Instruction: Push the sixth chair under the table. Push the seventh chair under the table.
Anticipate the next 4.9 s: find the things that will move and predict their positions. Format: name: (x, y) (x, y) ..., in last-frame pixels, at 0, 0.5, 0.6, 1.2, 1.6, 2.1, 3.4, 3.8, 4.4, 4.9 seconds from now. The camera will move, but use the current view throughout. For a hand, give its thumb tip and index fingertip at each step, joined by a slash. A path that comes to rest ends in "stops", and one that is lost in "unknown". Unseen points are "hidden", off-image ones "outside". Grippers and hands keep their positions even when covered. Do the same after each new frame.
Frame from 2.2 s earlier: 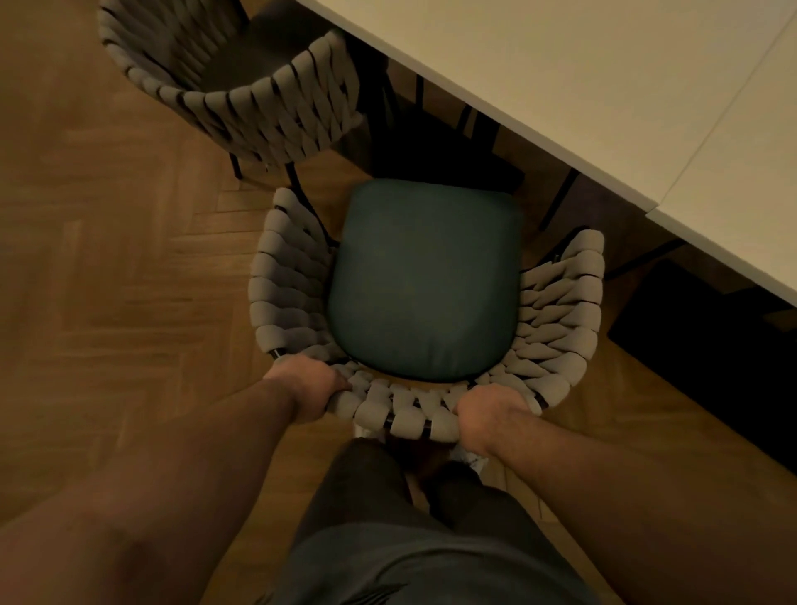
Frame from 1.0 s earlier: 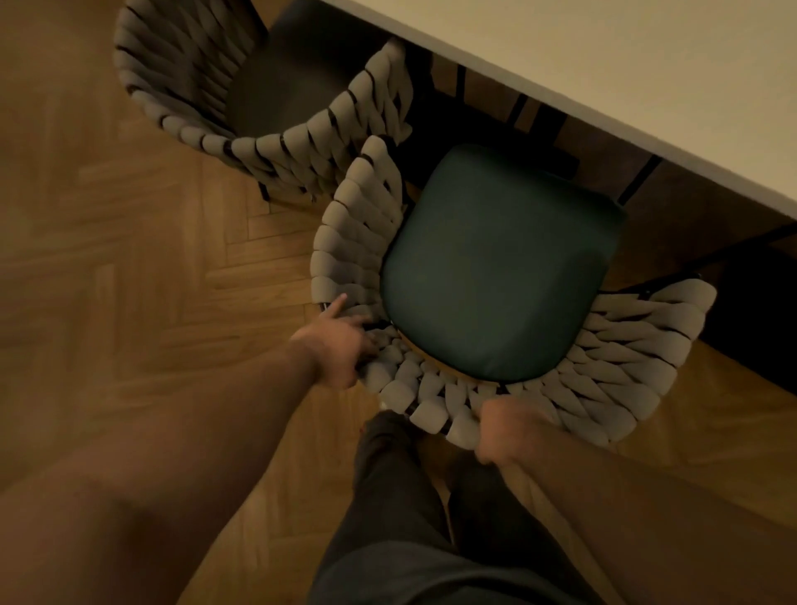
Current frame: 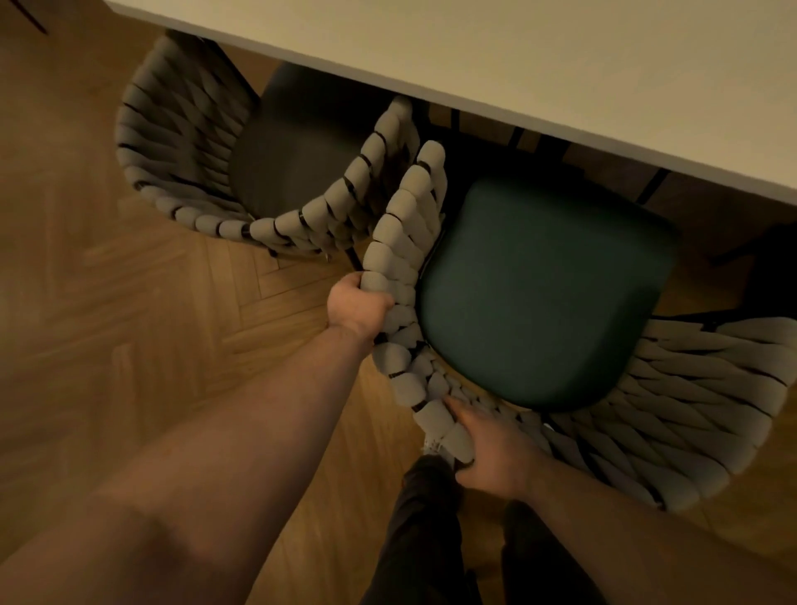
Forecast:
woven chair with green seat: (542, 312) (526, 312) (524, 309) (555, 290) (583, 254) (586, 240) outside stops
left hand: (388, 301)/(375, 278) (374, 304)/(366, 258) (406, 351)/(411, 308) (393, 358)/(414, 353) (423, 321)/(448, 314) (418, 307)/(446, 305) (539, 372)/(566, 362) outside outside outside
right hand: (453, 472)/(444, 391) (453, 454)/(460, 399) (477, 469)/(480, 410) (557, 443)/(541, 428) (594, 384)/(578, 383) (587, 372)/(572, 366) outside outside outside outside

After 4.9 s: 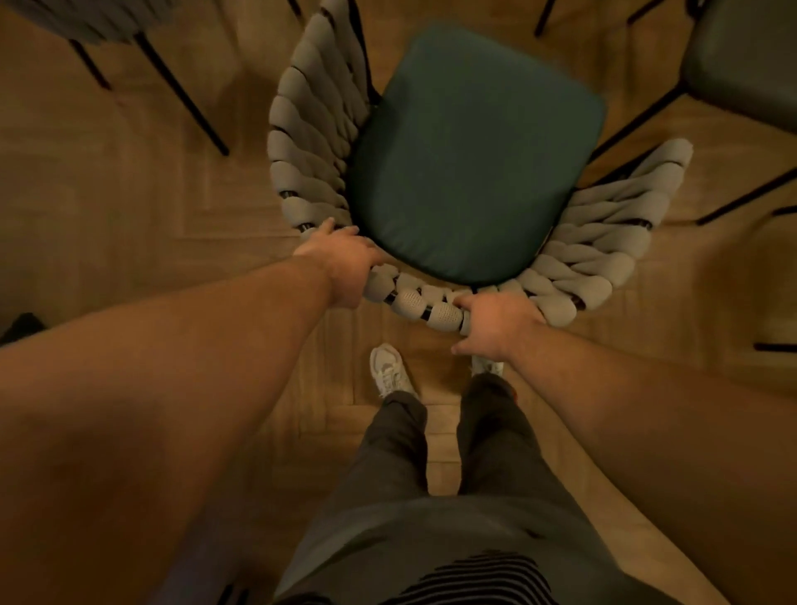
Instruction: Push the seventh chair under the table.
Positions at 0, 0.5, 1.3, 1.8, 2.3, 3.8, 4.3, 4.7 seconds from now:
woven chair with green seat: (463, 175) (446, 182) (273, 264) (168, 312) (110, 360) (22, 446) (9, 447) outside
left hand: (353, 293)/(383, 258) (346, 293)/(352, 285) (296, 418)/(297, 398) (247, 436)/(244, 417) (243, 406)/(237, 395) (153, 384)/(157, 385) (117, 314)/(102, 334) (55, 324)/(78, 333)
right hand: (454, 344)/(457, 307) (470, 338)/(448, 315) (408, 345)/(379, 348) (316, 318)/(306, 333) (232, 272)/(240, 287) (70, 297)/(102, 314) outside outside

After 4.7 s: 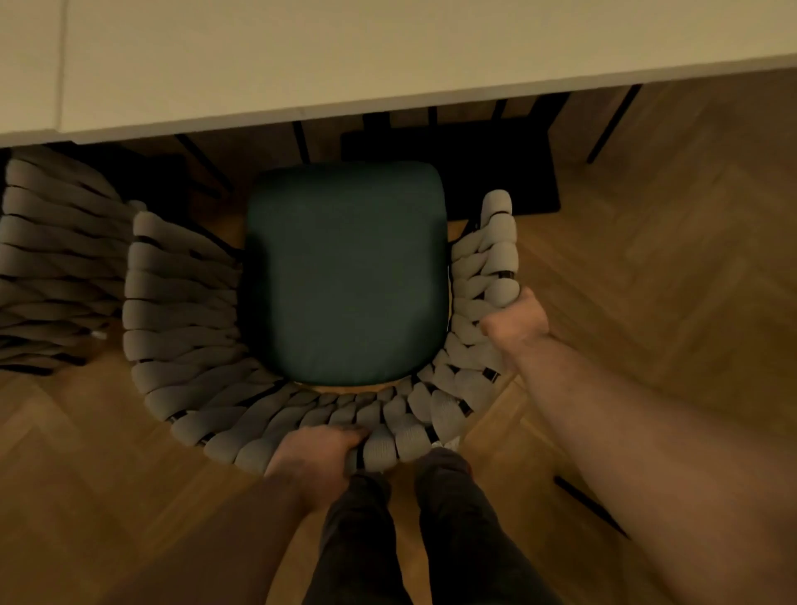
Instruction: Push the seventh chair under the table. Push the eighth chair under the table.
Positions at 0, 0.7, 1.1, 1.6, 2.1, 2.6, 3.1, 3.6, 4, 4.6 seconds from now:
woven chair with green seat: (339, 293) (358, 250) (370, 253) (350, 226) (338, 206) (383, 202) stops
left hand: (365, 466)/(379, 421) (382, 403)/(387, 370) (328, 418)/(329, 377) (299, 370)/(304, 349) (291, 333)/(304, 307) (308, 317)/(315, 300) (470, 308)/(479, 301) (745, 529)/(756, 509) outside outside
right hand: (483, 317)/(505, 298) (500, 266)/(531, 229) (427, 397)/(438, 364) (431, 353)/(436, 335) (422, 316)/(427, 305) (465, 314)/(452, 294) (663, 478)/(658, 460) outside outside outside

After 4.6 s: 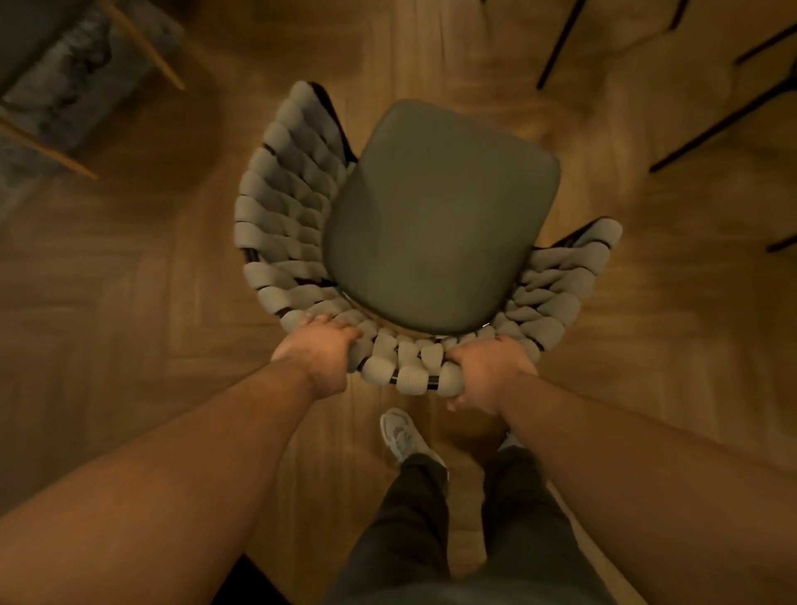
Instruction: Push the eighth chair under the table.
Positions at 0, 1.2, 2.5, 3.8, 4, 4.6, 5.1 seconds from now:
woven chair with gray seat: (430, 237) (357, 279) (315, 450) (291, 511) (289, 528) (261, 579) (263, 598)
left hand: (335, 372)/(359, 326) (341, 454)/(353, 407) (470, 533)/(437, 513) (436, 562)/(429, 552) (434, 532)/(425, 525) (392, 565)/(390, 564) outside
right hand: (447, 403)/(451, 368) (461, 392)/(436, 387) (431, 402)/(424, 428) (365, 420)/(370, 447) (333, 413)/(347, 431) (284, 452)/(303, 466) (396, 547)/(370, 575)

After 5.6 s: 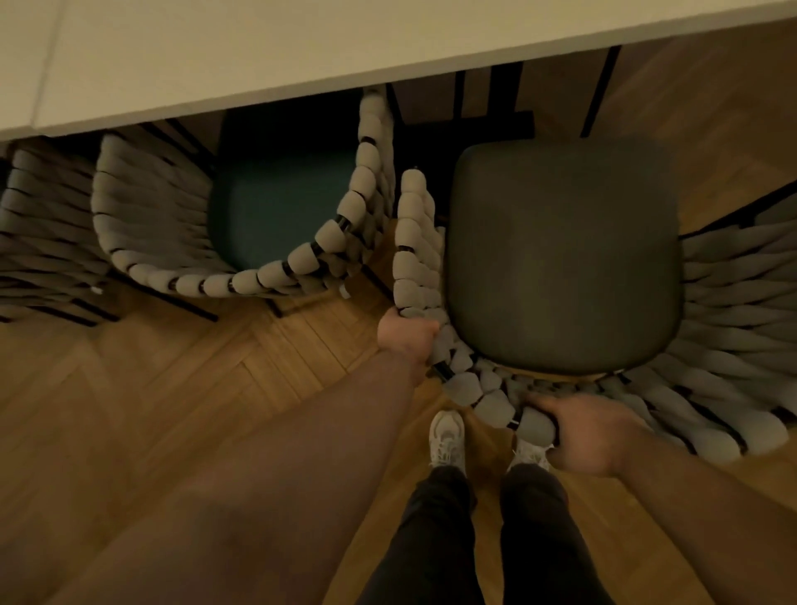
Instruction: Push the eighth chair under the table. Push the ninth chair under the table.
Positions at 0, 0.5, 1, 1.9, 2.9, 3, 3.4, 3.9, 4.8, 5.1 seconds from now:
woven chair with gray seat: (567, 281) (564, 248) (558, 240) (563, 179) (580, 168) (585, 163) (501, 226) stops
left hand: (437, 326)/(414, 305) (396, 250)/(382, 229) (463, 372)/(452, 323) (491, 287)/(494, 269) (508, 278)/(510, 257) (512, 278)/(506, 257) (620, 177)/(605, 169) outside outside outside
right hand: (539, 454)/(515, 390) (542, 394)/(531, 365) (549, 400)/(536, 370) (639, 282)/(610, 277) (662, 274)/(635, 255) (680, 276)/(648, 253) outside outside outside outside

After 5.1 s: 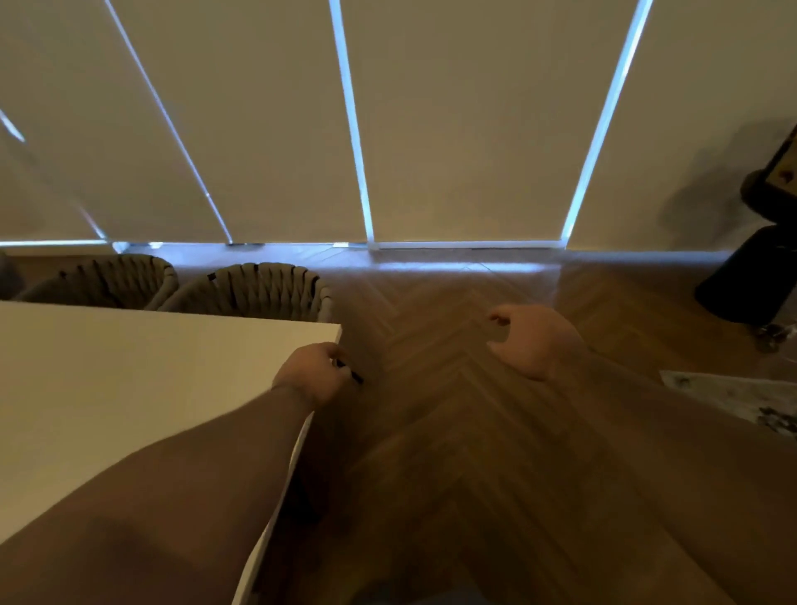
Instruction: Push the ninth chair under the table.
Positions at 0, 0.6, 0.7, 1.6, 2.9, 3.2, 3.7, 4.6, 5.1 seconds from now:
woven chair with dark green seat: (249, 294) (249, 294) (249, 294) (249, 294) (249, 294) (263, 293) (258, 312) (281, 312) (277, 319)
left hand: (347, 365)/(344, 355) (339, 277)/(330, 272) (334, 257)/(326, 254) (310, 231)/(302, 233) (303, 262)/(294, 278) (309, 261)/(302, 281) (316, 279)/(307, 293) (335, 277)/(336, 280) (335, 284)/(336, 289)
right hand: (485, 340)/(486, 310) (433, 238)/(431, 220) (426, 223)/(425, 206) (363, 178)/(351, 173) (256, 224)/(240, 233) (256, 243)/(247, 257) (255, 265)/(251, 282) (277, 272)/(282, 283) (277, 276)/(281, 289)

